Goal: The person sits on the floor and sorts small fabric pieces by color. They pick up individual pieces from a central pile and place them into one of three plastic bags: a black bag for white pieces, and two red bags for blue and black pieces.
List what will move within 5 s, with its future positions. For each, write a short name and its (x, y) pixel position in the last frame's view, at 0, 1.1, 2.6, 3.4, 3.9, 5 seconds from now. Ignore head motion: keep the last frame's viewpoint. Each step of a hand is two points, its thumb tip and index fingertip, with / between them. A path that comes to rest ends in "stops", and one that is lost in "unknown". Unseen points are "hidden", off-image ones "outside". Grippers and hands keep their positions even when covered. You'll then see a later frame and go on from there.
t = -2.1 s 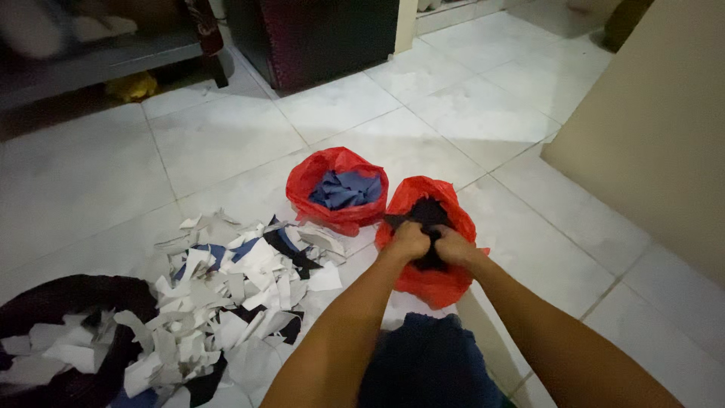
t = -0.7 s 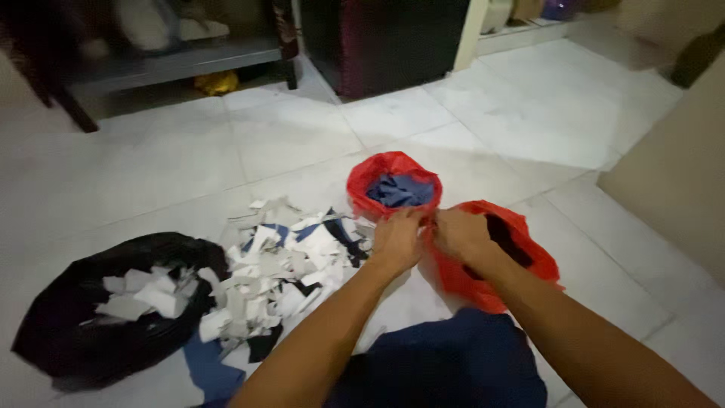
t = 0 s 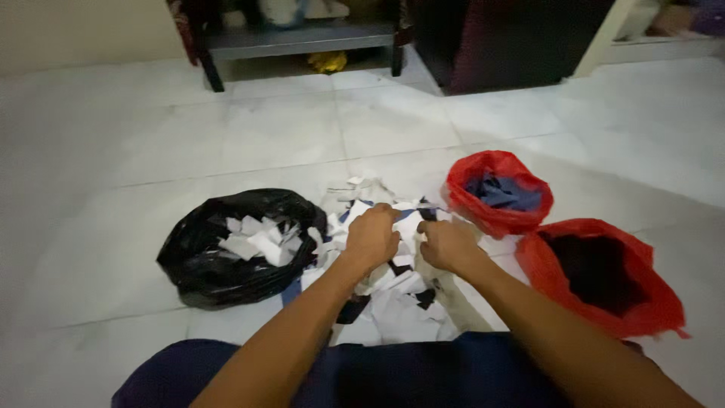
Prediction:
bunch of black fabric scraps: hidden (384, 268) (377, 248) (349, 227) stops
left hand: (394, 234)/(397, 217) (357, 283)/(355, 268) (376, 224)/(378, 225) (347, 208)/(348, 205) (373, 239)/(356, 227) (338, 207)/(337, 213)
right hand: (425, 246)/(420, 233) (441, 272)/(442, 265) (383, 232)/(386, 234) (391, 313)/(381, 298) (410, 217)/(408, 227) (387, 262)/(382, 255)

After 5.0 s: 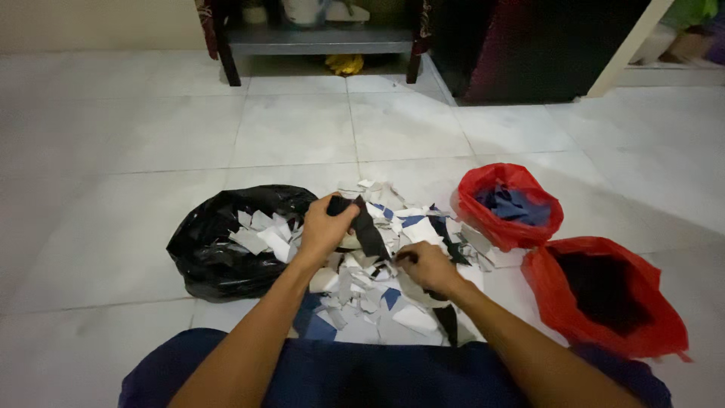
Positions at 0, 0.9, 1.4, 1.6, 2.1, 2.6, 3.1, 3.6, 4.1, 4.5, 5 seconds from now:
bunch of black fabric scraps: (365, 227) (402, 229) (416, 233) (414, 235) (413, 232) (422, 235) (446, 224) (534, 218) (619, 268) (602, 281) (592, 271)
left hand: (356, 206)/(353, 212) (357, 212)/(352, 212) (359, 223)/(359, 224) (358, 215)/(357, 213) (366, 214)/(363, 215) (372, 217)/(380, 223) (419, 198)/(417, 196) (516, 191)/(512, 184) (630, 237)/(629, 233) (576, 286)/(596, 265) (572, 287)/(590, 282)
right hand: (399, 264)/(394, 257) (414, 220)/(418, 225) (440, 229)/(449, 236) (427, 235)/(437, 225) (427, 230)/(428, 228) (435, 214)/(434, 222) (463, 201)/(456, 205) (558, 201)/(549, 212) (653, 237)/(639, 237) (635, 291)/(625, 268) (614, 284)/(611, 267)

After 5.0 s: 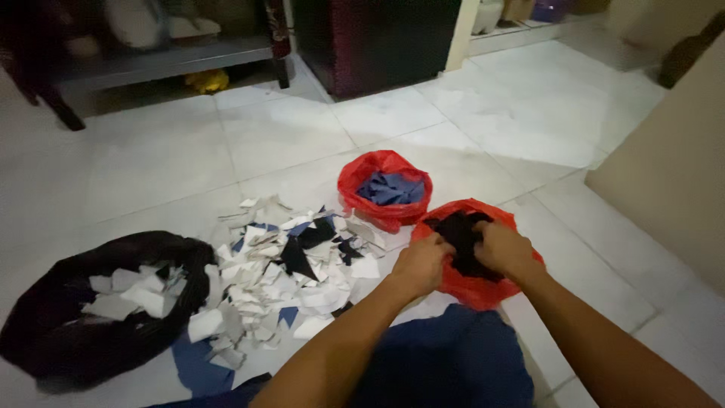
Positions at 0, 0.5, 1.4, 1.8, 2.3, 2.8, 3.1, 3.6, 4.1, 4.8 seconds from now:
bunch of black fabric scraps: (462, 238) (469, 254) stops
bunch of white fabric scraps: hidden hidden hidden hidden hidden (267, 272) (253, 283) (235, 268) (259, 285) (224, 258)
left hand: (437, 261)/(452, 252) (346, 249)/(354, 240) (233, 289)/(236, 277) (254, 268)/(273, 271) (228, 262)/(249, 262) (253, 270)/(257, 289) (246, 270)/(252, 281) (225, 267)/(224, 260) (228, 280)/(247, 267) (213, 258)/(216, 259)
right hand: (479, 245)/(477, 230) (379, 238)/(376, 226) (298, 302)/(300, 295) (264, 272)/(265, 270) (309, 318)/(310, 297) (265, 281)/(282, 282) (253, 294)/(261, 290) (306, 316)/(311, 309) (274, 274)/(278, 277) (255, 243)/(252, 247)

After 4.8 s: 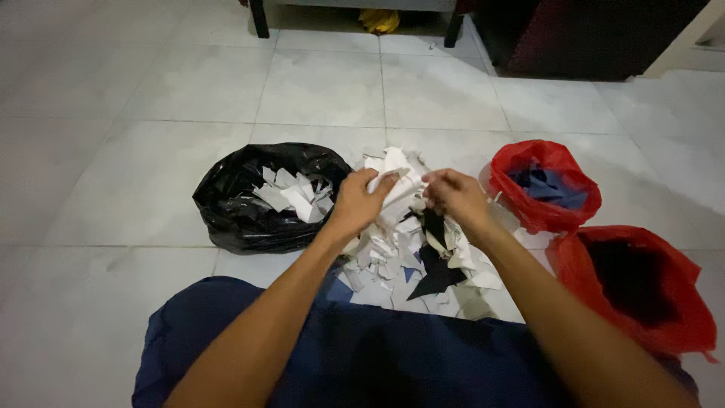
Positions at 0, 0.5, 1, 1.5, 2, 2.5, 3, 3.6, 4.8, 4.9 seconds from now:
bunch of white fabric scraps: (397, 184) (402, 195) (401, 206) (404, 214) (403, 199) (406, 214) (405, 217) (403, 198) (410, 196) (415, 179)
left hand: (393, 180)/(388, 182) (393, 177)/(394, 192) (400, 186)/(400, 185) (413, 205)/(407, 204) (396, 182)/(399, 186) (410, 201)/(405, 198) (408, 196)/(402, 200) (383, 174)/(382, 178) (418, 186)/(415, 187) (417, 169)/(413, 173)
right hand: (430, 180)/(421, 183) (422, 190)/(422, 195) (420, 191)/(420, 183) (422, 195)/(414, 199) (440, 187)/(429, 189) (418, 201)/(416, 189) (414, 208)/(412, 210) (446, 175)/(444, 172) (429, 178)/(424, 179) (421, 189)/(420, 179)

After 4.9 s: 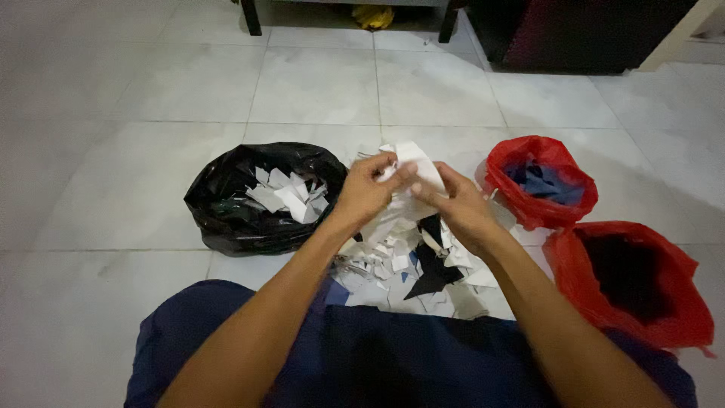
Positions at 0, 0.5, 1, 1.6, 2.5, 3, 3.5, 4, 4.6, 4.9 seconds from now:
bunch of white fabric scraps: (412, 177) (371, 146) (358, 143) (404, 198) (399, 188) (396, 205) (395, 192) (358, 172) (363, 170) (365, 156)
left hand: (414, 167)/(410, 171) (365, 115)/(366, 130) (351, 125)/(346, 115) (405, 184)/(405, 194) (381, 168)/(383, 182) (392, 181)/(392, 202) (379, 175)/(385, 171) (347, 146)/(352, 151) (359, 152)/(366, 156) (363, 134)/(370, 138)
right hand: (418, 187)/(417, 177) (374, 254)/(378, 246) (377, 229)/(382, 227) (422, 190)/(420, 183) (443, 167)/(430, 181) (419, 199)/(421, 188) (448, 178)/(454, 174) (426, 212)/(423, 208) (382, 244)/(383, 241) (402, 215)/(402, 208)

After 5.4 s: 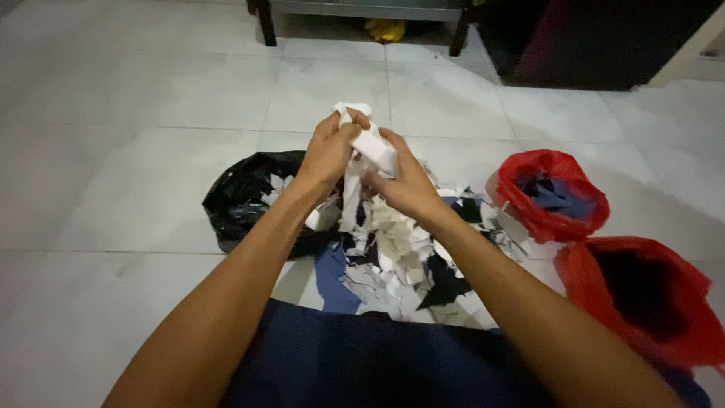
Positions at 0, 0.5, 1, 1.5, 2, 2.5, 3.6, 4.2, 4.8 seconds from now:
bunch of white fabric scraps: (365, 150) (282, 132) (292, 192) (292, 191) (308, 195) (295, 194) stops
small light gray fabric scraps: hidden hidden hidden hidden hidden (408, 221) (417, 226) (464, 215) (422, 237)
left hand: (356, 129)/(364, 129) (275, 111)/(282, 106) (275, 226)/(287, 177) (275, 222)/(274, 170) (299, 199)/(294, 180) (364, 238)/(361, 230) (411, 225)/(405, 224) (377, 282)/(380, 270) (389, 249)/(375, 250)
right hand: (367, 173)/(380, 131) (302, 145)/(295, 129) (315, 202)/(310, 178) (328, 193)/(313, 165) (377, 260)/(378, 255) (406, 237)/(418, 235) (423, 215)/(419, 223) (453, 213)/(457, 215) (416, 247)/(423, 254)

